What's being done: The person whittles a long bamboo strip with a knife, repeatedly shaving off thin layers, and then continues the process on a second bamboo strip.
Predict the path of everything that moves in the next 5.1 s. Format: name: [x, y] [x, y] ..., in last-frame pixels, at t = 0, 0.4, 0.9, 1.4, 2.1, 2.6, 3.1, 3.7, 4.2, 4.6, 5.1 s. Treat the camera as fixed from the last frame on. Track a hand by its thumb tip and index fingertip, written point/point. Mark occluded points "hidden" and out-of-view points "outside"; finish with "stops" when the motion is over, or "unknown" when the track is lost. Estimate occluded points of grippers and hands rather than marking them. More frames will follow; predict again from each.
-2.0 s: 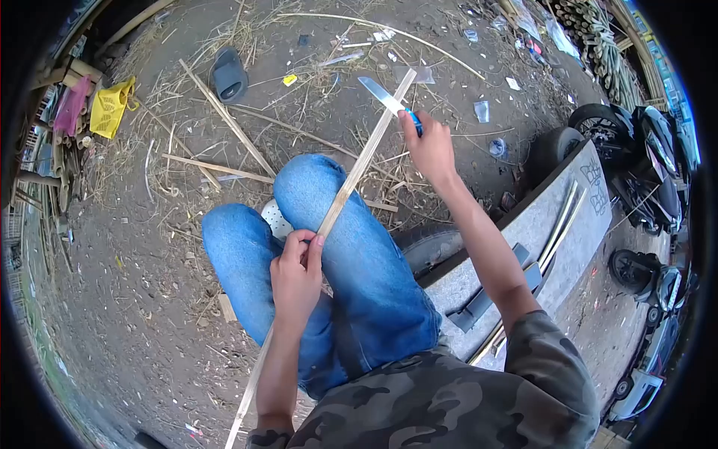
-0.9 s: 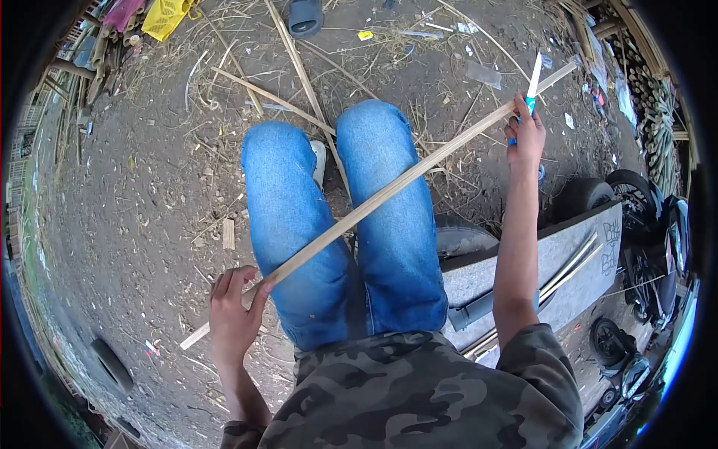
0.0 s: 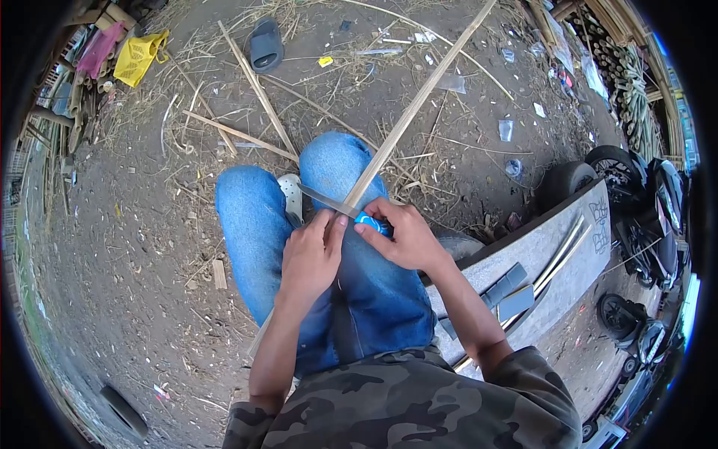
knife with blue handle: [349, 211] [357, 213] [344, 221] [340, 219] [341, 218] [339, 217] [341, 214] [329, 233] [352, 202] [336, 221] [332, 231]
long bamboo strip: [357, 195] [357, 192] [348, 192] [338, 205] [340, 198] [339, 206] [353, 198] [343, 211] [318, 215] [356, 203] [348, 211]
left hand: [343, 217]/[334, 227] [342, 218]/[335, 229] [318, 224]/[323, 247] [306, 251]/[313, 266] [316, 232]/[321, 251] [323, 247]/[321, 253] [340, 224]/[340, 222] [326, 237]/[331, 240] [268, 346]/[279, 349] [333, 231]/[335, 236] [328, 240]/[332, 239]
right hand: [361, 227]/[372, 215] [362, 232]/[383, 233] [348, 233]/[372, 239] [342, 229]/[368, 242] [342, 230]/[369, 241] [341, 227]/[365, 238] [344, 223]/[371, 237] [335, 244]/[364, 244] [355, 211]/[380, 229] [339, 232]/[363, 239] [334, 242]/[366, 242]

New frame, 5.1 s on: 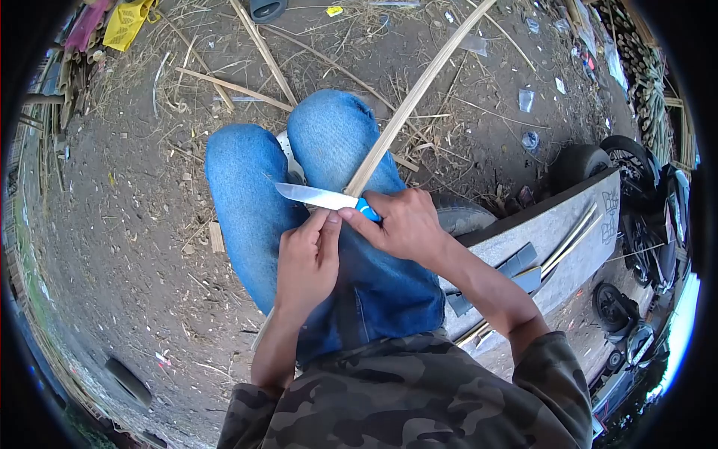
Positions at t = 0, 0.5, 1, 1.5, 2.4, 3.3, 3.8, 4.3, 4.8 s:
knife with blue handle: [340, 202] [335, 209] [360, 174] [350, 183] [348, 185] [342, 199] [359, 177] stops
long bamboo strip: [360, 181] [356, 184] [350, 195] [370, 161] [365, 154] [347, 168] [370, 161] [356, 185] [384, 150]
left hand: [336, 216]/[341, 213] [331, 224]/[339, 222] [289, 314]/[298, 314] [346, 193]/[345, 201] [332, 193]/[334, 201] [312, 216]/[327, 230] [324, 220]/[337, 240] [281, 312]/[296, 320] [325, 223]/[335, 230]
right hand: [343, 216]/[379, 216] [341, 222]/[373, 217] [363, 186]/[390, 200] [354, 196]/[383, 208] [350, 198]/[380, 213] [344, 213]/[376, 219] [359, 189]/[385, 200] [360, 185]/[385, 202] [364, 191]/[388, 201]

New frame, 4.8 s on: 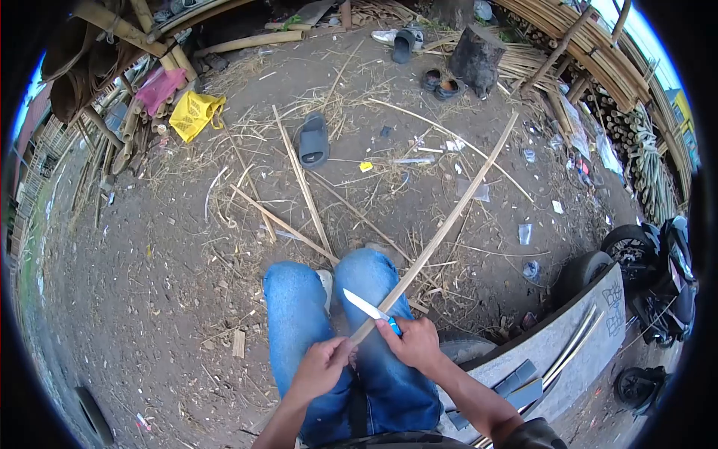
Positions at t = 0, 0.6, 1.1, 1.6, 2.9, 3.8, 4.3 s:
knife with blue handle: [377, 314] [385, 302] [428, 273] [401, 264] [457, 241] [454, 250] [532, 239]
long bamboo strip: [395, 295] [350, 343] [408, 278] [389, 298] [408, 283] [402, 279] [401, 281]
left hand: [350, 341]/[356, 348] [262, 437]/[268, 430] [378, 315]/[373, 314] [366, 317]/[351, 317] [352, 322]/[343, 321] [363, 313]/[352, 315] [363, 312]/[355, 313]
right hand: [379, 323]/[396, 332] [389, 312]/[407, 332] [408, 290]/[420, 300] [391, 275]/[407, 280] [463, 247]/[461, 254] [454, 259]/[455, 280] [530, 244]/[514, 266]

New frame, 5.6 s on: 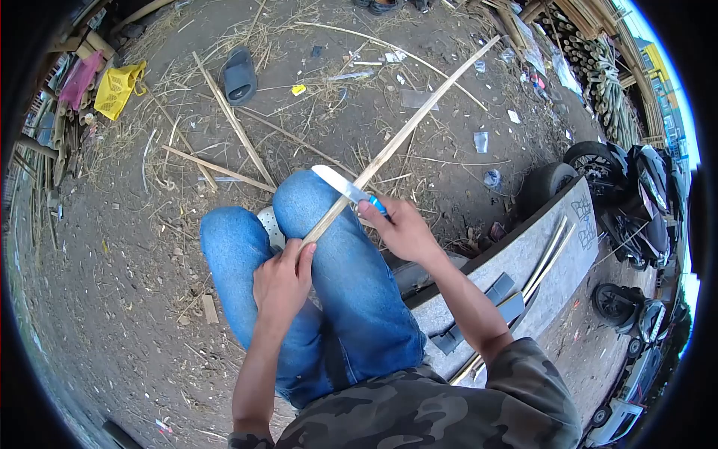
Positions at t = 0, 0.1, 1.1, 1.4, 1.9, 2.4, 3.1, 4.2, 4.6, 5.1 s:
knife with blue handle: [356, 194] [392, 154] [377, 171] [351, 204] [375, 161] [377, 161] [342, 207] [365, 167] [394, 182] [369, 43]
long bamboo strip: [340, 205] [346, 201] [328, 219] [331, 221] [333, 218] [332, 208] [324, 217] [283, 283] [306, 275] [326, 104]
left hand: [310, 245]/[302, 251] [310, 246]/[301, 252] [310, 250]/[303, 249] [312, 251]/[306, 248] [313, 253]/[307, 249] [305, 251]/[301, 252] [306, 244]/[299, 252] [160, 362]/[159, 361] [110, 325]/[98, 315] [406, 261]/[371, 221]
right hand: [368, 200]/[376, 213] [392, 165]/[398, 192] [381, 179]/[394, 207] [360, 203]/[373, 225] [377, 174]/[385, 199] [377, 168]/[385, 190] [349, 211]/[363, 222] [364, 204]/[377, 173] [390, 242]/[404, 221] [317, 86]/[363, 91]

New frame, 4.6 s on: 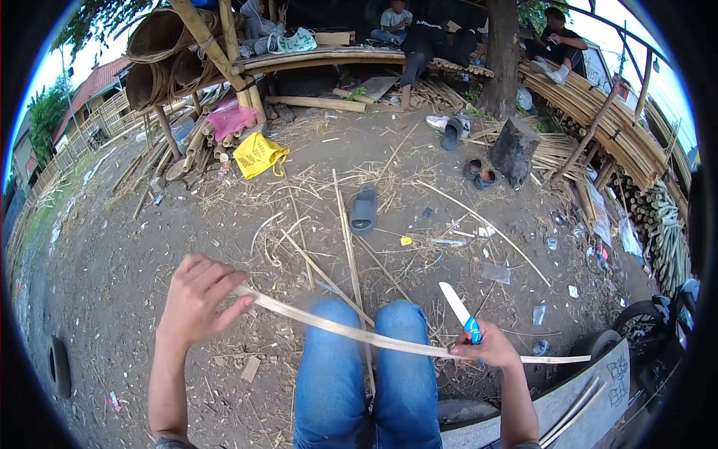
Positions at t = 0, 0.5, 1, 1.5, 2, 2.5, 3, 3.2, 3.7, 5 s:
knife with blue handle: [464, 318] [474, 236] [574, 163] [639, 164] [492, 289] [451, 326] [448, 330] [435, 339] [460, 333] [455, 338]
long bamboo strip: [404, 346] [447, 261] [542, 230] [586, 238] [386, 340] [371, 355] [369, 359] [362, 361] [362, 364] [385, 351]
left hand: [257, 307]/[244, 296] [456, 372]/[440, 343] [487, 379]/[495, 372] [508, 334]/[513, 330] [284, 377]/[279, 376] [362, 363]/[365, 344] [395, 358]/[402, 344] [376, 366]/[384, 349] [384, 361]/[378, 354] [383, 356]/[379, 351]
right hand: [450, 355]/[463, 343] [446, 251]/[466, 259] [556, 150]/[558, 169] [628, 142]/[624, 147] [471, 294]/[481, 299] [429, 335]/[442, 347] [455, 339]/[452, 353] [439, 342]/[435, 352] [455, 335]/[459, 346] [449, 331]/[453, 344]

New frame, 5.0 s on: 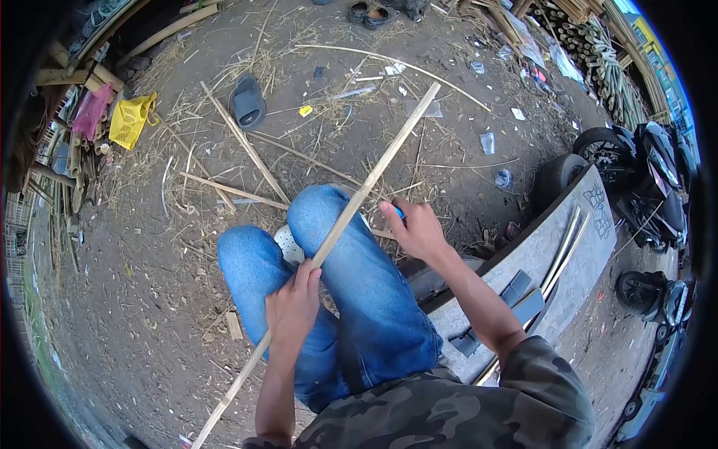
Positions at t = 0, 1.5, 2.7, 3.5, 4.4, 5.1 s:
knife with blue handle: [395, 210] [414, 118] [378, 177] [397, 136] [350, 201] [371, 136]
long bamboo strip: [315, 264] [317, 263] [315, 269] [308, 280] [315, 277] [316, 274]
left hand: [316, 271]/[309, 265] [317, 271]/[310, 264] [312, 283]/[306, 277] [307, 288]/[299, 278] [319, 280]/[312, 273] [319, 277]/[311, 271]
right hand: [382, 205]/[397, 217] [418, 122]/[422, 138] [384, 179]/[392, 200] [405, 142]/[407, 161] [359, 204]/[371, 222] [381, 134]/[392, 157]

